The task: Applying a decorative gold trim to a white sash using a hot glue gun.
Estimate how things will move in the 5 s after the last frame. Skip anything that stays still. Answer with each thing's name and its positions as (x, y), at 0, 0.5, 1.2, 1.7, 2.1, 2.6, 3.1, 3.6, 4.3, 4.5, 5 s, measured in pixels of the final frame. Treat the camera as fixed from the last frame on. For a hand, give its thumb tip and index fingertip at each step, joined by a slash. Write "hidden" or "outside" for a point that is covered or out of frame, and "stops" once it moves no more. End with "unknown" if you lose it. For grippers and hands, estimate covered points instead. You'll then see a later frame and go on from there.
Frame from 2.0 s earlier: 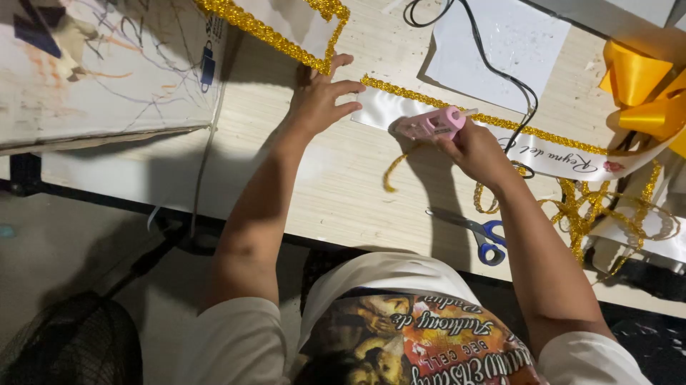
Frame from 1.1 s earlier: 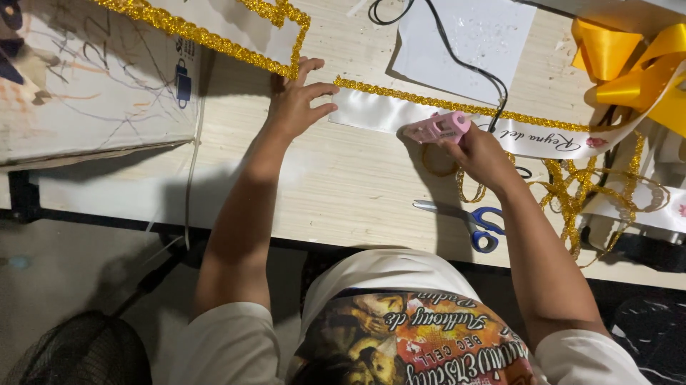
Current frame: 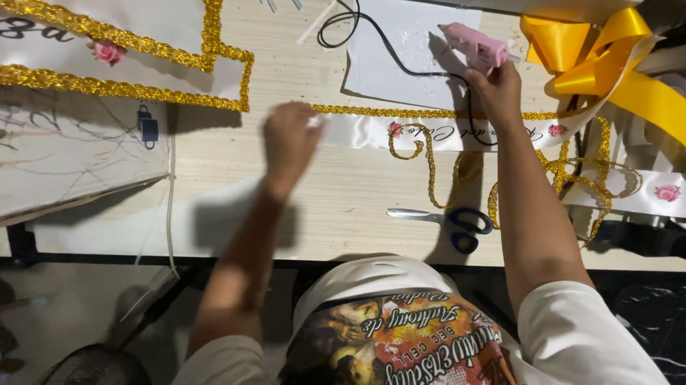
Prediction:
long gold braided trim: (431, 176) (433, 143) (361, 175) (350, 164) (351, 157) (352, 150) (350, 147) (352, 146) (354, 147) (353, 147) (361, 148)
left hand: (323, 123)/(316, 116) (402, 137)/(403, 131) (318, 184)/(321, 169) (296, 165)/(302, 154) (291, 156)/(288, 152) (291, 147)/(284, 144) (290, 142)/(287, 142) (290, 142)/(291, 140) (288, 154)/(288, 148) (328, 166)/(324, 148) (327, 168)/(325, 148)
right hand: (470, 73)/(483, 64) (439, 138)/(447, 117) (379, 175)/(379, 176) (371, 168)/(372, 165) (373, 158)/(374, 156) (374, 152)/(383, 151) (372, 148)/(386, 150) (370, 148)/(384, 148) (372, 148)/(384, 150) (372, 149)/(388, 147) (383, 149)/(389, 146)

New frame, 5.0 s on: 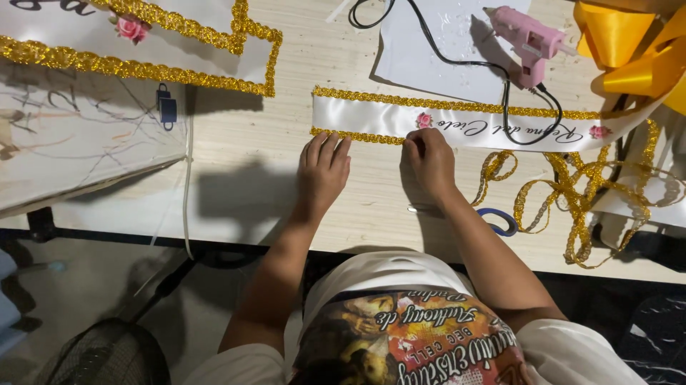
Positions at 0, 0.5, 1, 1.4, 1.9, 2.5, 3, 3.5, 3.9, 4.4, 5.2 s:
long gold braided trim: (386, 139) (386, 139) (378, 138) (377, 137) (383, 138) (376, 138) (373, 137) (377, 137) (384, 140) (392, 141) (408, 140)
left hand: (348, 158)/(347, 138) (347, 156)/(347, 136) (347, 156)/(347, 137) (347, 156)/(347, 137) (350, 157)/(349, 137) (347, 155)/(347, 136) (347, 155)/(345, 138) (347, 157)/(344, 133) (347, 156)/(345, 135) (343, 151)/(341, 136) (322, 143)/(321, 127)
right hand: (408, 141)/(414, 139) (408, 139)/(415, 137) (392, 140)/(395, 129) (387, 135)/(394, 130) (397, 156)/(392, 143) (389, 155)/(387, 138) (390, 158)/(386, 135) (396, 160)/(397, 137) (417, 151)/(412, 141) (352, 159)/(351, 149) (357, 158)/(357, 146)

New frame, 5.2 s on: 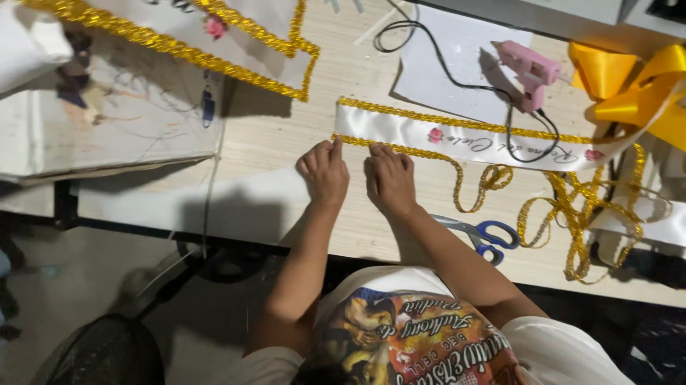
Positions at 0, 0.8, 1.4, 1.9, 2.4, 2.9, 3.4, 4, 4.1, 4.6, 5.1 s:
long gold braided trim: (418, 153) (436, 157) (435, 158) (441, 157) (443, 157) (448, 160) (454, 162) (456, 164) (457, 163) (455, 166) (451, 161)
white "Reyna del Cielo" sash: (501, 147) (501, 147) (501, 147) (501, 147) (501, 147) (502, 148) (506, 146) (494, 146) (494, 145) (484, 145) (481, 142)
left hand: (337, 153)/(338, 138) (325, 147)/(325, 144) (357, 164)/(360, 145) (356, 165)/(359, 145) (366, 149)/(364, 139) (386, 121)/(387, 120) (310, 136)/(308, 145) (353, 145)/(354, 139) (350, 144)/(351, 137) (327, 134)/(326, 124) (329, 125)/(312, 113)
right hand: (370, 168)/(371, 156) (396, 175)/(397, 160) (387, 171)/(383, 152) (395, 176)/(395, 161) (394, 177)/(395, 161) (414, 180)/(413, 167) (455, 176)/(468, 164) (488, 178)/(491, 169) (496, 172)/(500, 164) (465, 174)/(470, 170) (465, 171)/(473, 165)

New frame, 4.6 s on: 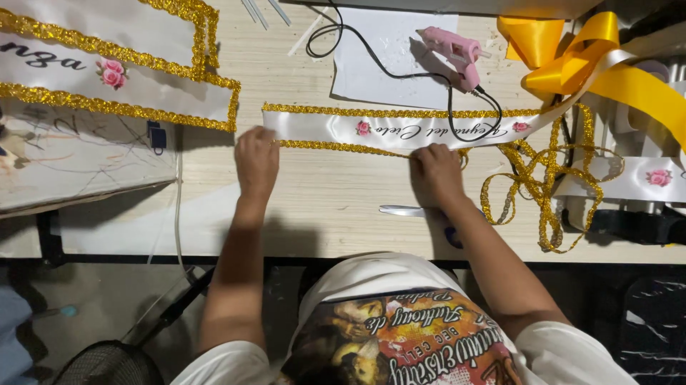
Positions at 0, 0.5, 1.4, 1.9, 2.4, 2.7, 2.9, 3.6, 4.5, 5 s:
pink hot glue gun: (457, 50) (457, 50) (457, 50) (457, 50) (457, 50) (457, 50) (457, 50) (444, 20) (350, 120) (343, 121)
long gold braided trim: (402, 155) (399, 151) (422, 157) (397, 171) (371, 201) (370, 190) stops
white "Reyna del Cielo" sash: (429, 129) (426, 127) (413, 125) stops
left hand: (277, 144)/(273, 134) (277, 134)/(260, 126) (358, 145)/(367, 143) (282, 134)/(285, 136) (285, 148)/(265, 131) (320, 152)/(315, 137) (337, 155)/(332, 137) (330, 154)/(325, 140) (316, 144)/(318, 138) (316, 144)/(318, 138)
right hand: (412, 161)/(416, 157) (417, 158)/(422, 151) (381, 170)/(375, 157) (499, 178)/(496, 171) (294, 219)/(290, 205) (297, 232)/(287, 217) (420, 138)/(429, 131) (450, 45)/(463, 41) (361, 133)/(368, 123) (354, 134)/(363, 122)

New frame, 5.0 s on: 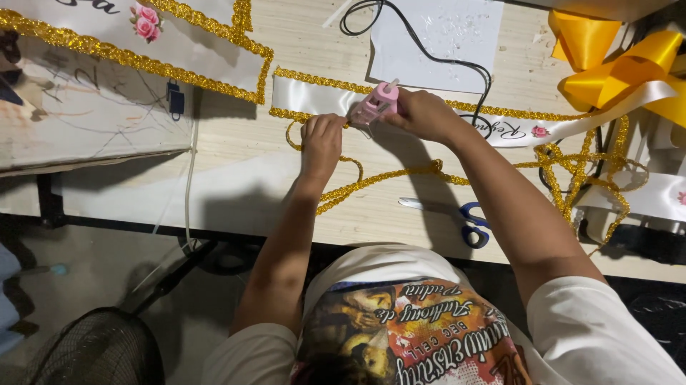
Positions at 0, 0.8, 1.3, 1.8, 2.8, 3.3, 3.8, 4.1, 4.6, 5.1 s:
pink hot glue gun: (375, 105) (396, 111) (422, 115) (439, 120) (504, 30) (511, 38) stops
long gold braided trim: (388, 175) (388, 175) (390, 174) (390, 175) (393, 169) (384, 174) (381, 174) (380, 177) (375, 166) (377, 162)
left hand: (341, 126)/(343, 120) (340, 126)/(344, 120) (341, 125)/(343, 120) (340, 125)/(344, 120) (340, 122)/(345, 117) (336, 129)/(342, 111) (307, 123)/(299, 107) (294, 137)/(282, 129) (354, 163)/(354, 154) (341, 140)/(341, 126)
right hand: (383, 120)/(393, 108) (404, 125)/(413, 113) (429, 130)/(437, 121) (444, 136)/(452, 123) (495, 52)/(502, 43) (380, 134)/(374, 118) (359, 123)/(351, 109) (364, 120)/(353, 105) (372, 141)/(372, 159) (372, 148)/(374, 156)

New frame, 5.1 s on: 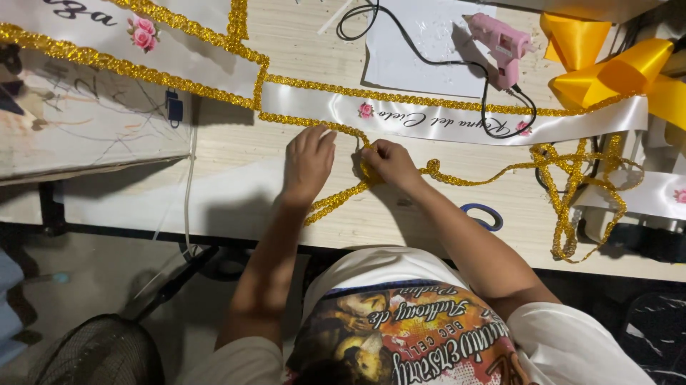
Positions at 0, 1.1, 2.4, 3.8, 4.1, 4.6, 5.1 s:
long gold braided trim: (370, 166) (396, 142) (393, 132) (401, 136) (405, 133) (395, 136) (401, 135)
left hand: (333, 145)/(332, 131) (335, 141)/(337, 129) (354, 151)/(352, 125) (320, 140)/(317, 126) (417, 250)/(429, 237) (362, 156)/(368, 141) (344, 155)/(347, 133)
right hand: (364, 152)/(367, 161) (408, 143)/(410, 146) (405, 134)/(420, 135) (400, 160)/(394, 135) (401, 157)/(396, 133) (390, 167)/(387, 140) (393, 158)/(387, 133)

